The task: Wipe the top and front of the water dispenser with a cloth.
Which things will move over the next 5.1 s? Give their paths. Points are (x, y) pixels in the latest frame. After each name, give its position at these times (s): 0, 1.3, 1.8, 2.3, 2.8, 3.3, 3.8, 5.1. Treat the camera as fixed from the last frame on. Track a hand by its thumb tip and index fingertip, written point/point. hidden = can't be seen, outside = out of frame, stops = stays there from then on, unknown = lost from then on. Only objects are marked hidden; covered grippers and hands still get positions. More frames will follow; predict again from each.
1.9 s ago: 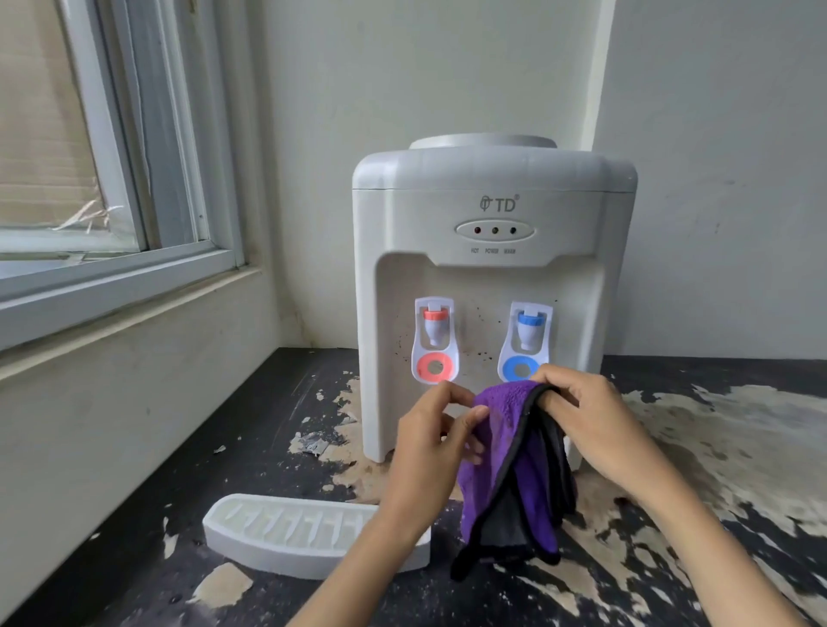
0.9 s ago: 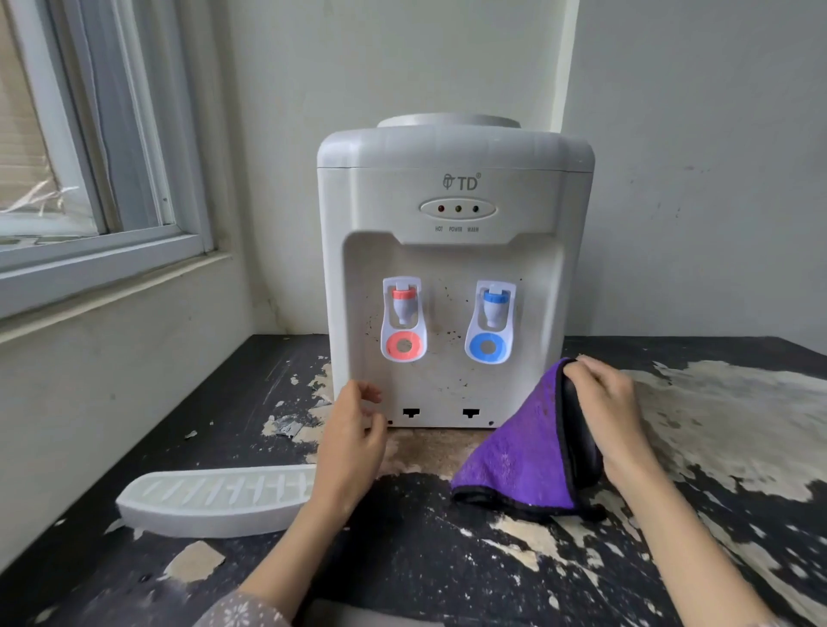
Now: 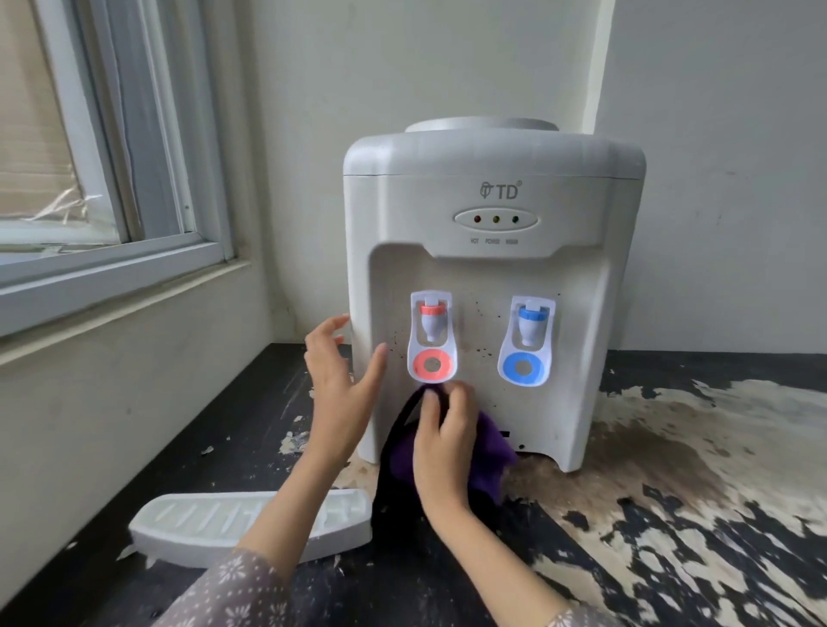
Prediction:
purple cloth with black trim: (446, 459) (456, 380) (484, 416) (495, 412) (501, 390) (508, 386) (453, 393) (496, 418)
left hand: (383, 346)/(353, 321) (381, 346)/(351, 321) (381, 346)/(350, 322) (379, 348)/(348, 324) (380, 347)/(349, 324) (380, 348)/(349, 325) (380, 348)/(350, 326) (372, 411)/(353, 377)
right hand: (430, 391)/(424, 396) (396, 386)/(389, 323) (460, 442)/(422, 432) (449, 412)/(418, 382) (489, 379)/(467, 335) (474, 382)/(455, 335) (407, 378)/(408, 357) (488, 449)/(430, 419)

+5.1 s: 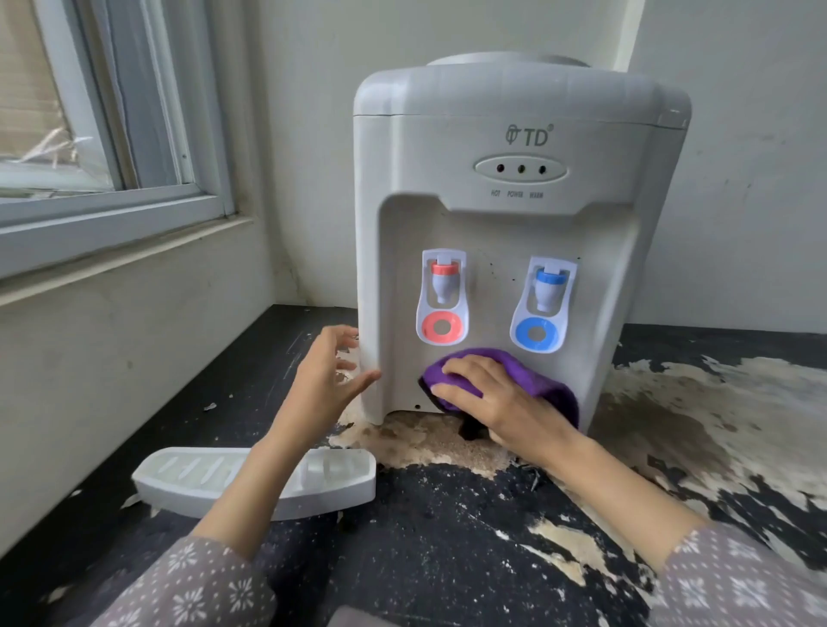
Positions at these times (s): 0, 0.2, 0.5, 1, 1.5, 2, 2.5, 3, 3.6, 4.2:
purple cloth with black trim: (504, 385) (448, 380) (432, 381) (449, 403) (534, 447) (579, 432) (601, 427) (667, 339) (616, 402) (618, 391)
left hand: (378, 374)/(358, 339) (362, 385)/(356, 369) (349, 372)/(337, 389) (354, 362)/(361, 365) (511, 418)/(511, 390) (558, 338)/(587, 346) (572, 308)/(587, 315) (553, 323)/(520, 257) (561, 339)/(535, 276) (554, 341)/(544, 277)
right hand: (494, 416)/(437, 383) (442, 385)/(402, 362) (421, 378)/(391, 340) (422, 433)/(378, 417) (535, 407)/(528, 385) (628, 393)/(617, 394) (699, 267)/(661, 311) (648, 295)/(651, 230) (599, 352)/(575, 300) (591, 318)/(588, 258)

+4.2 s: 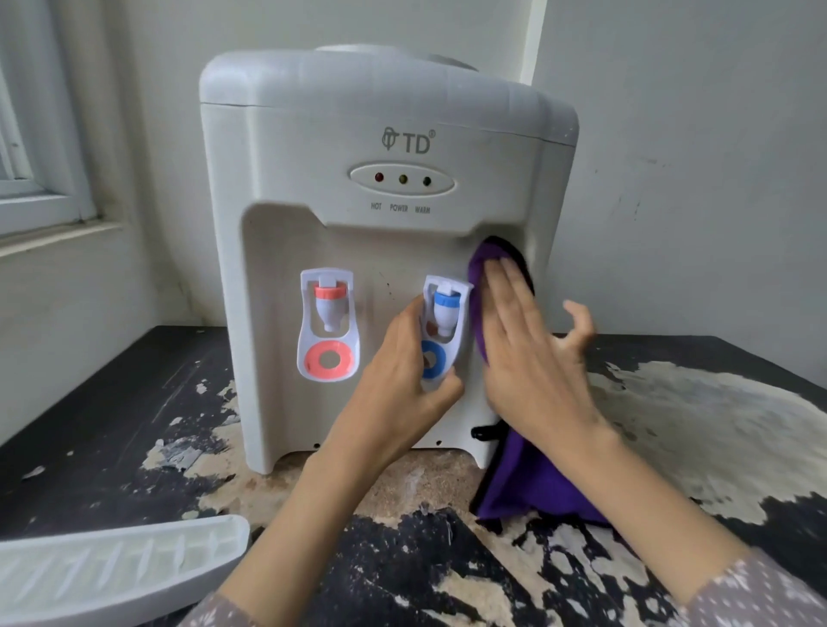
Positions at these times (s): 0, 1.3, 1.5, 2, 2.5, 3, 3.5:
purple cloth with black trim: (523, 420) (536, 457) (529, 497) (514, 506) (522, 493) (499, 489) (563, 401)
left hand: (457, 370)/(446, 299) (452, 368)/(439, 310) (453, 371)/(439, 313) (451, 372)/(438, 314) (451, 372)/(440, 317) (462, 372)/(433, 311) (438, 412)/(411, 356)
right hand: (495, 342)/(491, 277) (523, 360)/(494, 322) (505, 427)/(472, 402) (520, 477)/(485, 472) (471, 399)/(438, 401) (487, 464)/(468, 462) (582, 282)/(565, 233)

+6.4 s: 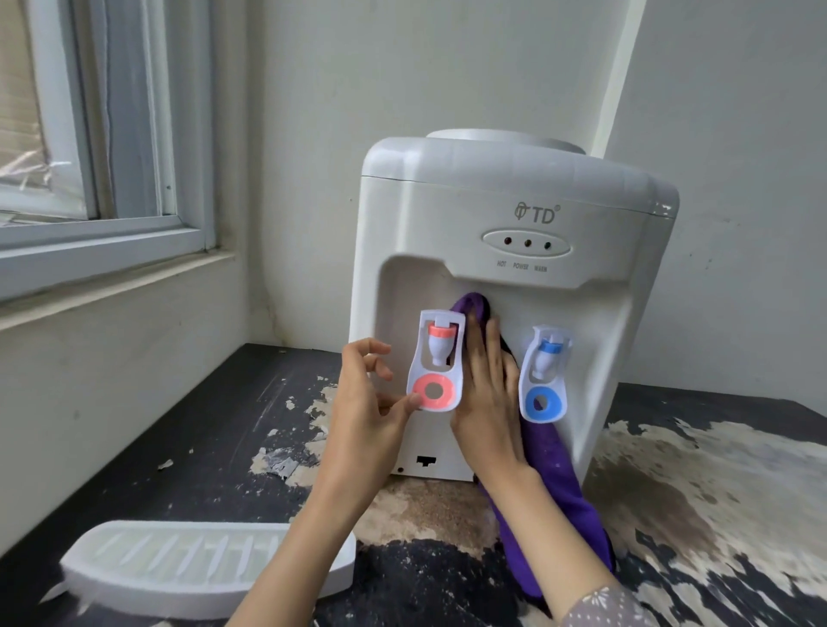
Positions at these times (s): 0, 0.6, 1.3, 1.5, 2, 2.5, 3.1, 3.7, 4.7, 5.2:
purple cloth with black trim: (543, 452) (531, 483) (498, 507) (501, 502) (448, 542) (453, 525) (465, 516) (475, 523) (403, 409) (401, 473)
left hand: (421, 394)/(395, 357) (425, 395)/(401, 362) (386, 386)/(368, 355) (361, 363)/(341, 342) (326, 370)/(329, 353) (329, 386)/(339, 369) (380, 420)/(398, 402) (477, 487)/(425, 374) (393, 291)/(381, 297) (386, 371)/(377, 370)
right hand: (500, 364)/(505, 274) (436, 420)/(432, 380) (403, 488)/(387, 458) (410, 462)/(383, 440) (416, 427)/(399, 429) (449, 428)/(428, 400) (480, 428)/(452, 389) (410, 395)/(425, 380) (579, 330)/(557, 333) (581, 333)/(559, 335)

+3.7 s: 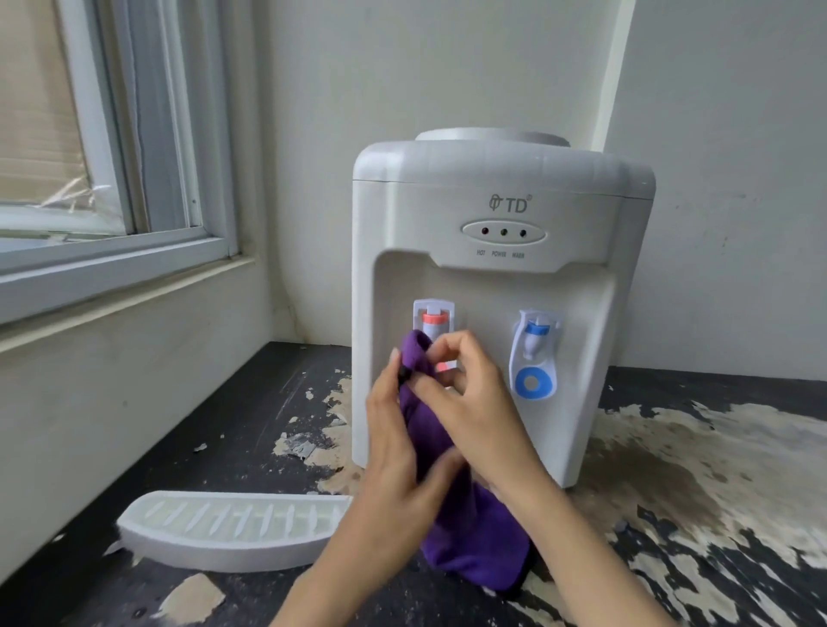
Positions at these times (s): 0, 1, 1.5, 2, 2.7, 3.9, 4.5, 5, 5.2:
purple cloth with black trim: (459, 485) (401, 390) (401, 448) (394, 427) (390, 420) (383, 357) (379, 375) (386, 360) (384, 355)
left hand: (462, 454)/(410, 354) (389, 282)/(377, 289) (385, 356)/(376, 356) (393, 341)/(366, 328) (385, 343)/(364, 326) (422, 272)/(411, 258) (432, 280)/(419, 278) (432, 288)/(404, 286) (398, 272)/(368, 275)
right hand: (401, 374)/(413, 360) (562, 311)/(543, 314) (565, 313)/(546, 316) (564, 316)/(545, 312) (564, 320)/(546, 315) (563, 318)/(544, 313) (562, 323)/(547, 316) stops

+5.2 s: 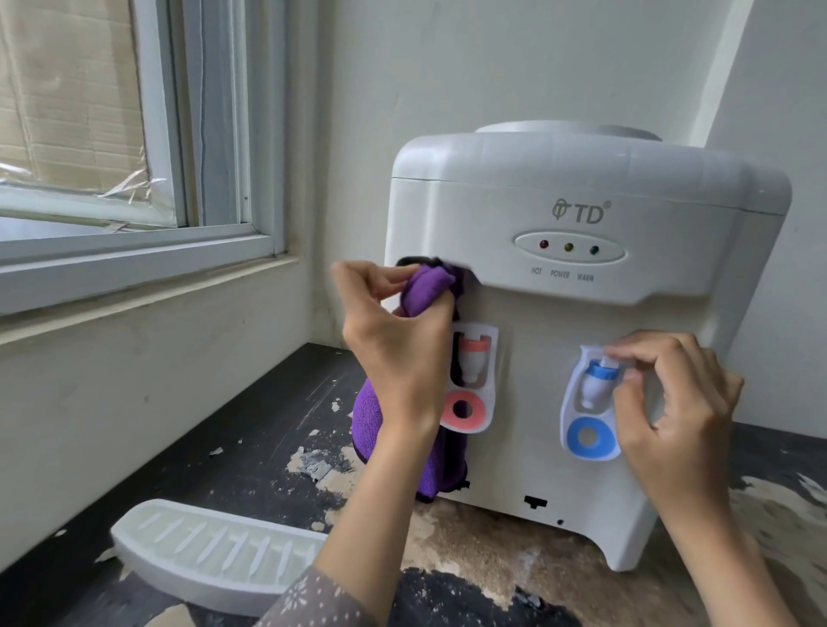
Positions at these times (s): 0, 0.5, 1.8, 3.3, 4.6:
purple cloth with black trim: (407, 388) (411, 394) (422, 443) (521, 456) (534, 441)
left hand: (433, 290)/(395, 292) (474, 313)/(449, 304) (406, 364)/(410, 355) (461, 375)/(445, 364) (460, 376)/(443, 365)
right hand: (638, 373)/(614, 361) (638, 375)/(616, 360) (637, 376)/(615, 361) (536, 364)/(526, 326) (534, 321)/(509, 310)

